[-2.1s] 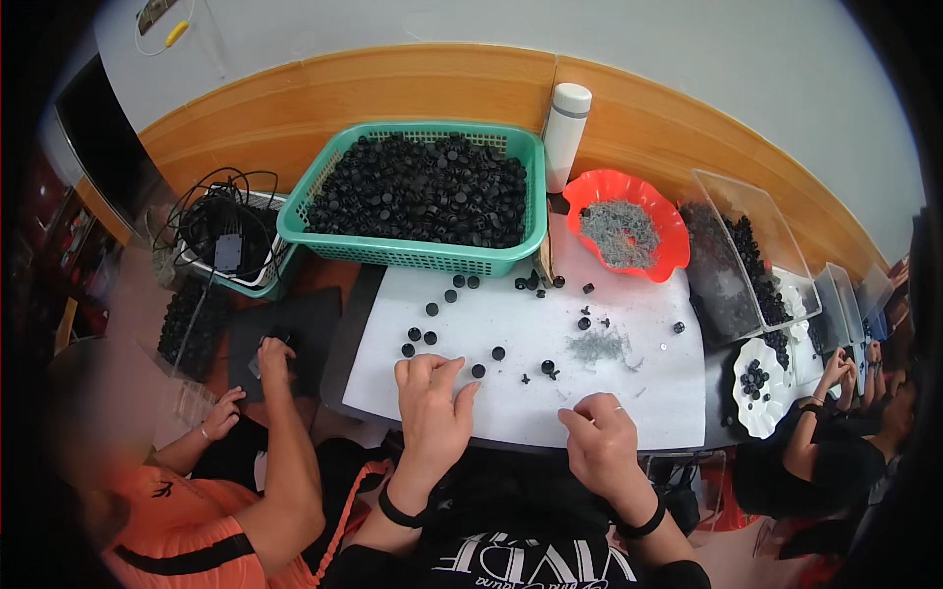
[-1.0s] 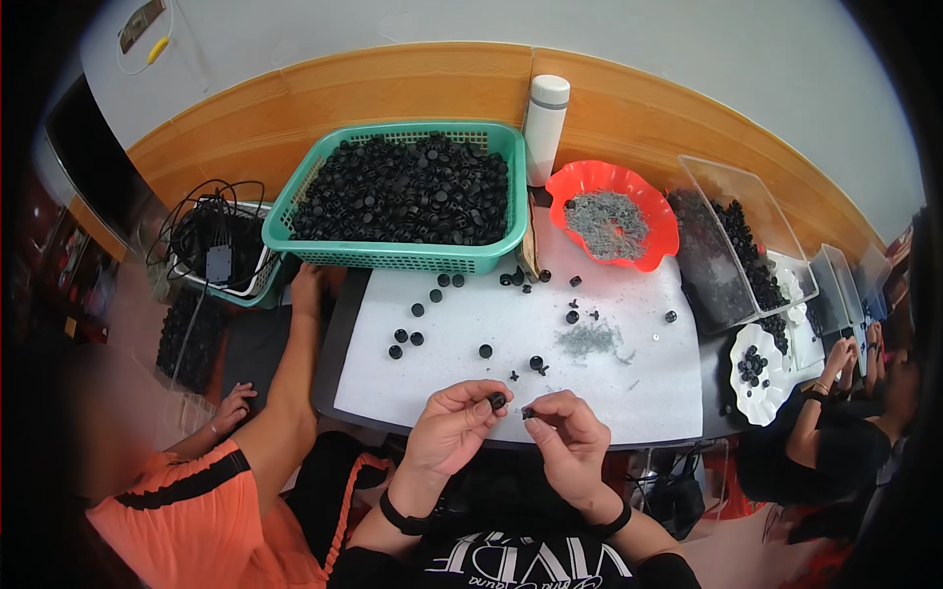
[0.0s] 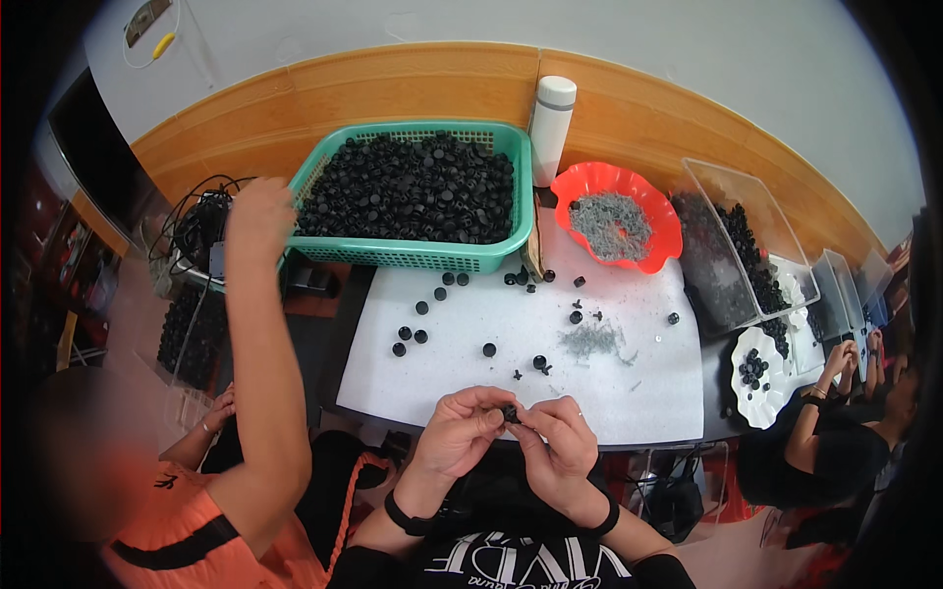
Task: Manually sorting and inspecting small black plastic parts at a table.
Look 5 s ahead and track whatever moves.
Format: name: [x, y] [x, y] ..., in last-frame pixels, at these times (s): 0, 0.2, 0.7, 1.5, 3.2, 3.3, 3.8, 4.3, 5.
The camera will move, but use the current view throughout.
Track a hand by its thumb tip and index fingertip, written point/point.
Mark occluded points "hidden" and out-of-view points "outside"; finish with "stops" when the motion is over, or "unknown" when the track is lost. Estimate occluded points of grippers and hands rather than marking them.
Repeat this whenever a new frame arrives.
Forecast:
black plastic cap: [510, 414] [516, 417] [511, 419] [514, 423] [574, 434] [582, 435] [622, 413] hidden hidden
left hand: [495, 414]/[506, 398] [501, 415]/[509, 400] [500, 418]/[508, 407] [502, 423]/[510, 414] [526, 417]/[535, 398] [522, 414]/[531, 396] [494, 397]/[498, 385] [490, 395]/[493, 387] [611, 233]/[607, 236]
right hand: [518, 424]/[524, 414] [518, 429]/[530, 419] [514, 431]/[525, 424] [512, 432]/[525, 428] [563, 449]/[561, 428] [573, 453]/[570, 433] [620, 428]/[612, 407] [571, 136]/[561, 104] [716, 235]/[723, 261]

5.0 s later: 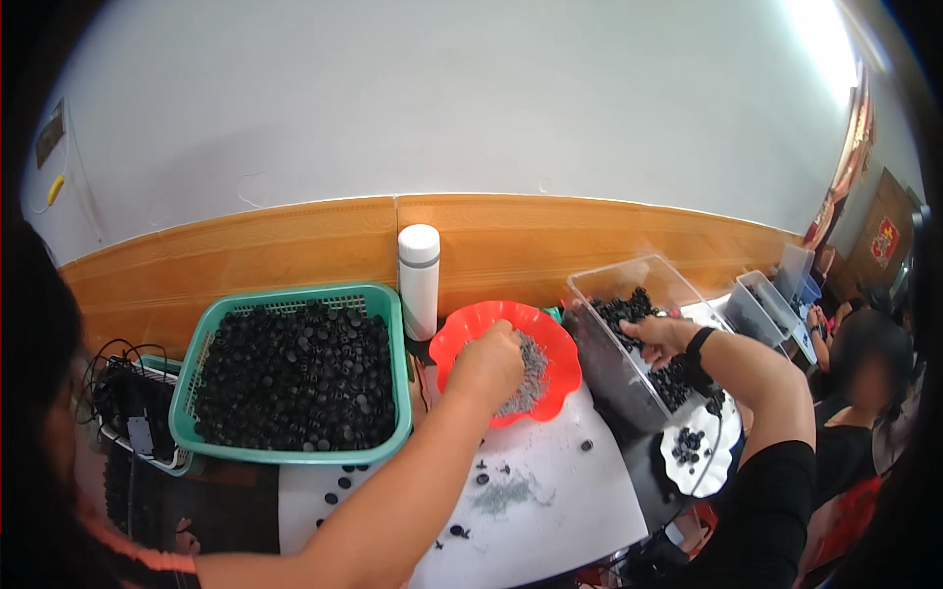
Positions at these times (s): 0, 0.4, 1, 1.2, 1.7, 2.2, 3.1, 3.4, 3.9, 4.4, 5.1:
handful of black plastic parts: hidden hidden hidden hidden [672, 302] [597, 384] [391, 530] stops
handful of black plastic parts: hidden hidden hidden hidden hidden hidden hidden hidden hidden [677, 334] [335, 491]
left hand: [490, 368]/[486, 371] [499, 372]/[497, 377] [480, 371]/[480, 373] [483, 360]/[481, 361] [445, 540]/[447, 528] [433, 557]/[396, 529] [412, 560]/[383, 545] [401, 555]/[388, 547] [387, 553]/[369, 533] [384, 548]/[385, 536] [381, 546]/[332, 513]
right hand: [604, 321]/[618, 338] [576, 332]/[569, 333] [575, 335]/[571, 322] [580, 335]/[573, 324] [659, 286]/[656, 270] [424, 494]/[416, 470] [549, 394]/[536, 382] [623, 361]/[623, 362] [615, 387]/[601, 371] [658, 313]/[658, 302] [352, 518]/[347, 502]

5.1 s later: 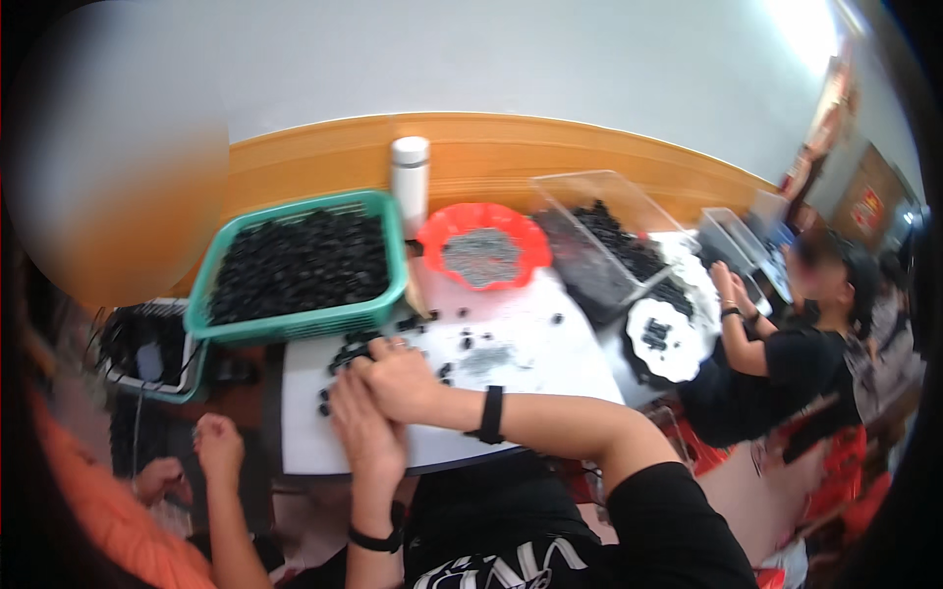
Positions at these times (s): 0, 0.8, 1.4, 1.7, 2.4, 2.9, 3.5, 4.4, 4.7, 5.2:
handful of black plastic parts: [358, 349] [384, 345] [371, 367] stops
left hand: [393, 412]/[353, 369] [425, 407]/[388, 364] [402, 432]/[380, 393] [397, 436]/[378, 407] [298, 401]/[287, 385] [383, 426]/[374, 410] [389, 433]/[380, 420] [384, 438]/[372, 422] [378, 449]/[368, 437] [371, 443]/[364, 432]
right hand: [369, 381]/[366, 367] [519, 394]/[518, 373] [459, 435]/[437, 413] [457, 452]/[447, 437] [462, 430]/[453, 420] [490, 425]/[486, 420] [454, 404]/[446, 389] [439, 396]/[432, 384] [457, 422]/[449, 410] [542, 375]/[538, 367]

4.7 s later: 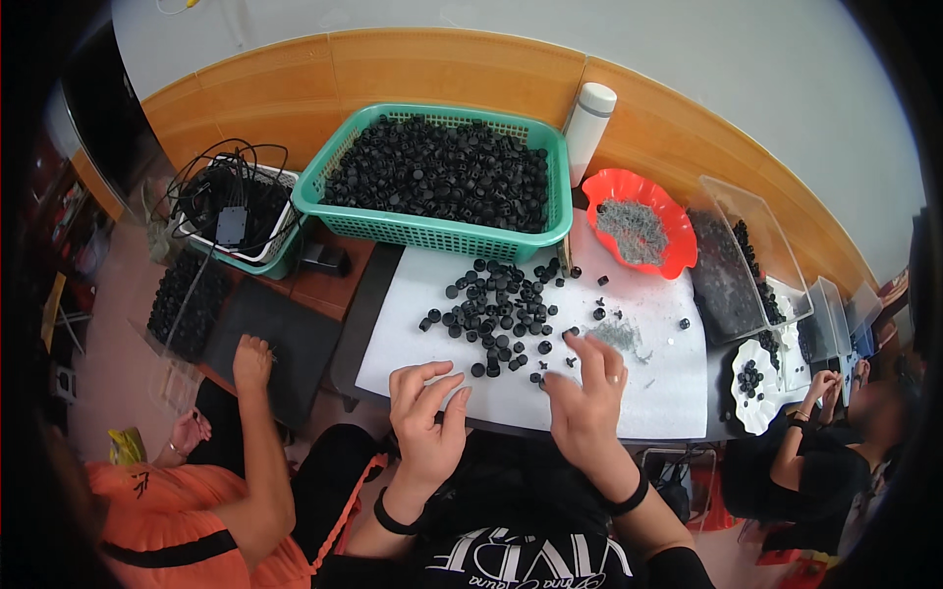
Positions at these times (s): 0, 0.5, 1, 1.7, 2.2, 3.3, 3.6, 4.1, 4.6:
black plastic cap: [477, 370] [477, 370] [477, 370] [477, 370] [477, 370] [463, 387] [431, 371] [419, 355] [431, 367]
small black plastic insert: [544, 386] [554, 400] [554, 400] [554, 400] hidden [567, 402] [572, 402] [566, 399] [498, 410]
left hand: [463, 394]/[459, 379] [457, 385]/[455, 372] [455, 388]/[451, 375] [456, 392]/[452, 381] [463, 389]/[457, 366] [454, 397]/[464, 374] [432, 388]/[423, 359] [411, 365]/[408, 331] [429, 378]/[425, 356]
right hand: [554, 391]/[553, 377] [644, 372]/[646, 362] [610, 362]/[610, 360] [570, 398]/[563, 389] [559, 413]/[551, 403] [569, 409]/[581, 389] [573, 412]/[585, 404] [569, 407]/[576, 398] [500, 419]/[519, 392]

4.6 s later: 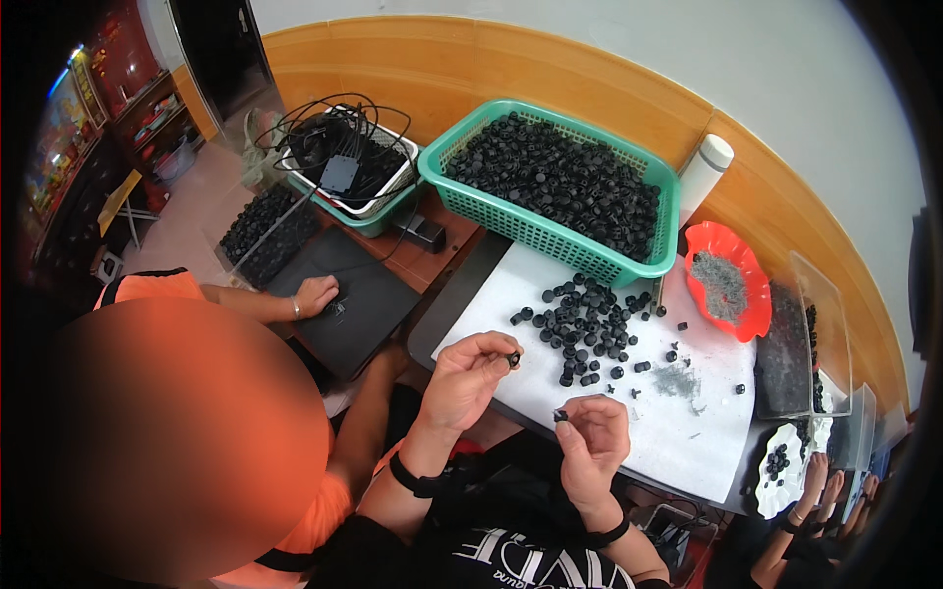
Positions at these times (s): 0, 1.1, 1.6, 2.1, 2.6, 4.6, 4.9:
black plastic cap: [513, 359] [526, 377] [528, 378] [527, 379] [526, 380] [523, 383] [523, 392]
small black plastic insert: [560, 417] [535, 385] [536, 384] hidden hidden hidden hidden
left hand: [506, 369]/[510, 347] [512, 376]/[522, 361] [513, 379]/[524, 364] [514, 380]/[525, 365] [512, 383]/[526, 368] [512, 383]/[524, 371] [511, 391]/[524, 381]
right hand: [558, 426]/[584, 405] [534, 388]/[542, 385] [533, 388]/[542, 384] [530, 391]/[540, 384] [528, 392]/[537, 386] [530, 389]/[542, 389] [529, 393]/[539, 396]

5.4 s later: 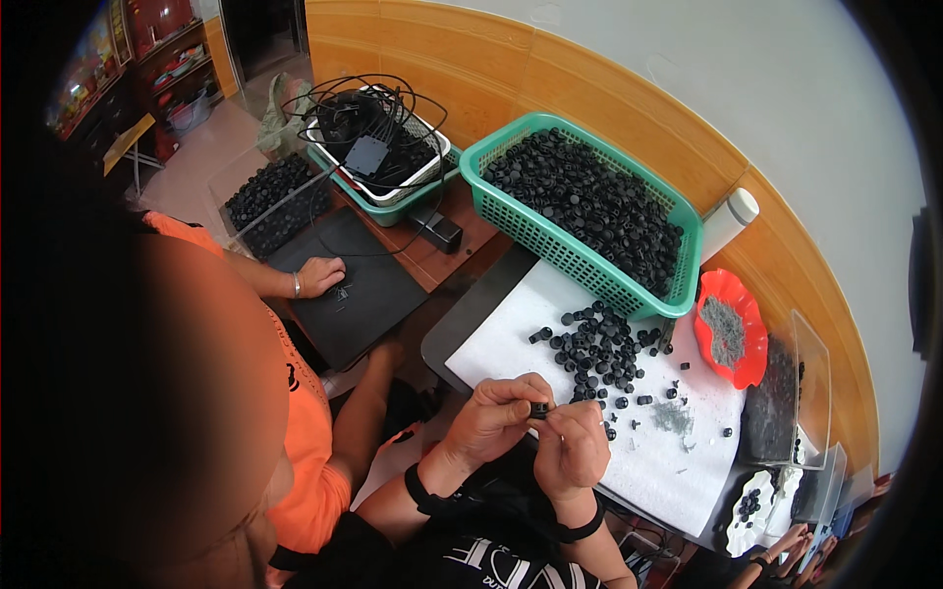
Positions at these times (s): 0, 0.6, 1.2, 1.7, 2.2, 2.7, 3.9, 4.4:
black plastic cap: [539, 411] [533, 406] [527, 421] [524, 428] [522, 419] [527, 412] [524, 393] [523, 395]
left hand: [522, 408]/[542, 398] [516, 406]/[534, 394] [514, 420]/[528, 414] [512, 428]/[529, 421] [508, 418]/[522, 412] [510, 411]/[526, 403] [503, 392]/[523, 386] [505, 394]/[520, 386]
right hand: [538, 413]/[552, 416] [530, 410]/[549, 412] [526, 422]/[542, 423] [521, 427]/[541, 430] [512, 423]/[534, 424] [524, 415]/[542, 417] [523, 403]/[546, 402] [517, 403]/[539, 393]

